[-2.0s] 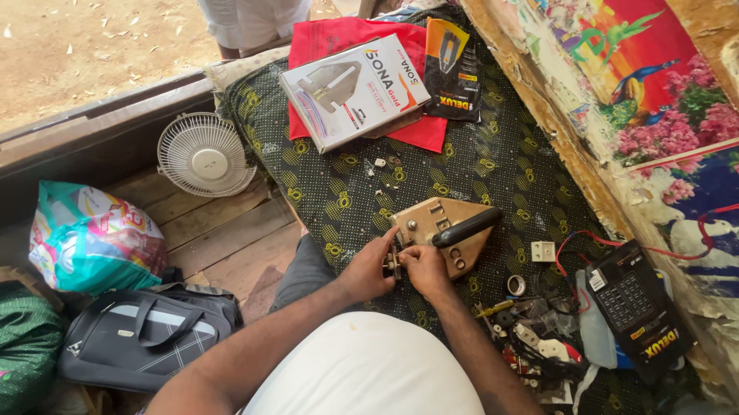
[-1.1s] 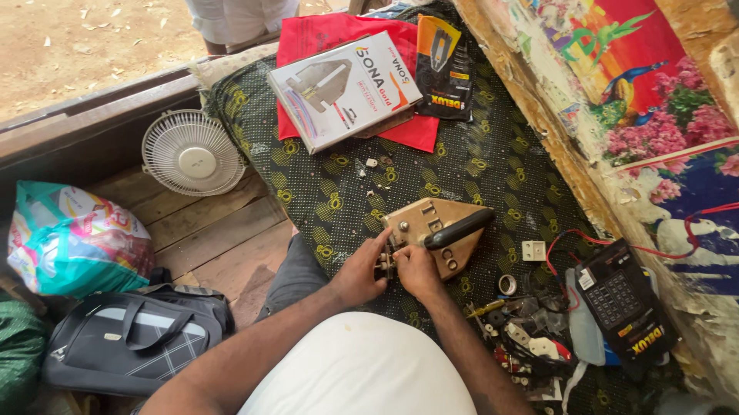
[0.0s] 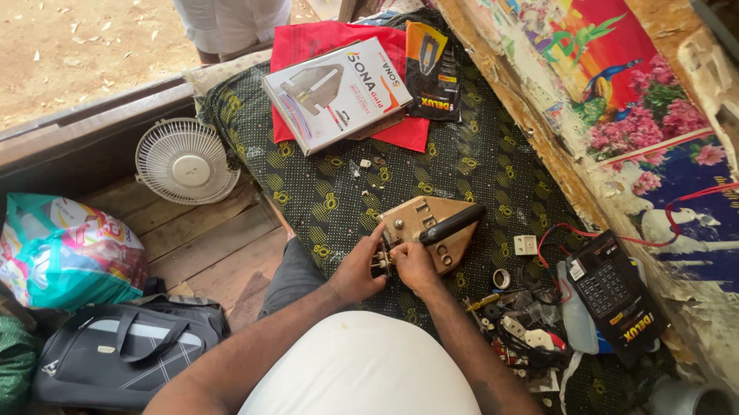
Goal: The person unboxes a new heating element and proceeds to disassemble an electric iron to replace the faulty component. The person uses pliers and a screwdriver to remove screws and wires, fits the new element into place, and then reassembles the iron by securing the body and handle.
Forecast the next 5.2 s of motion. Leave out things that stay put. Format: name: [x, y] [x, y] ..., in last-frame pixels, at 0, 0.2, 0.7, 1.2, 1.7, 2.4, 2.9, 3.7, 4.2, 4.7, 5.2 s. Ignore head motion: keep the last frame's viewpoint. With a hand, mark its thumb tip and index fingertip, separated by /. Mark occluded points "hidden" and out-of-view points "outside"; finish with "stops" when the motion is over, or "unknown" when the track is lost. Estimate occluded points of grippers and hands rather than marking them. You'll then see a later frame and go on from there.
left hand: [383, 278]/[381, 219] [382, 279]/[382, 221] [380, 279]/[392, 242] [381, 281]/[388, 256] [381, 280]/[390, 254] [379, 285]/[390, 259] [385, 275]/[398, 258] [386, 273]/[395, 249] [377, 284]/[386, 260] stops
right hand: [392, 251]/[392, 256] [392, 252]/[391, 256] [392, 258]/[390, 254] [393, 273]/[393, 268] [392, 271]/[395, 271] [394, 270]/[393, 269] [398, 271]/[398, 254] [393, 271]/[393, 266] [391, 268]/[388, 267] [397, 286]/[391, 272] [406, 273]/[401, 267]

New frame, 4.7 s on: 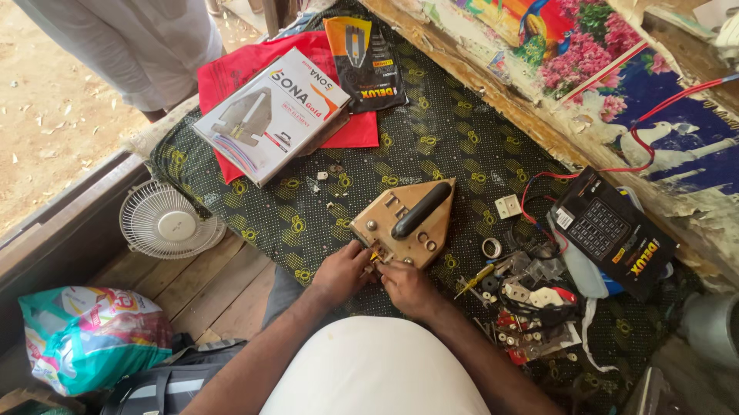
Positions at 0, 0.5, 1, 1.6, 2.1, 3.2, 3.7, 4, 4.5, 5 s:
right hand: [388, 278]/[379, 265] [393, 263]/[387, 258] [385, 257]/[378, 249] [375, 250]/[376, 249] [373, 249]/[374, 254] [371, 254]/[372, 252] stops

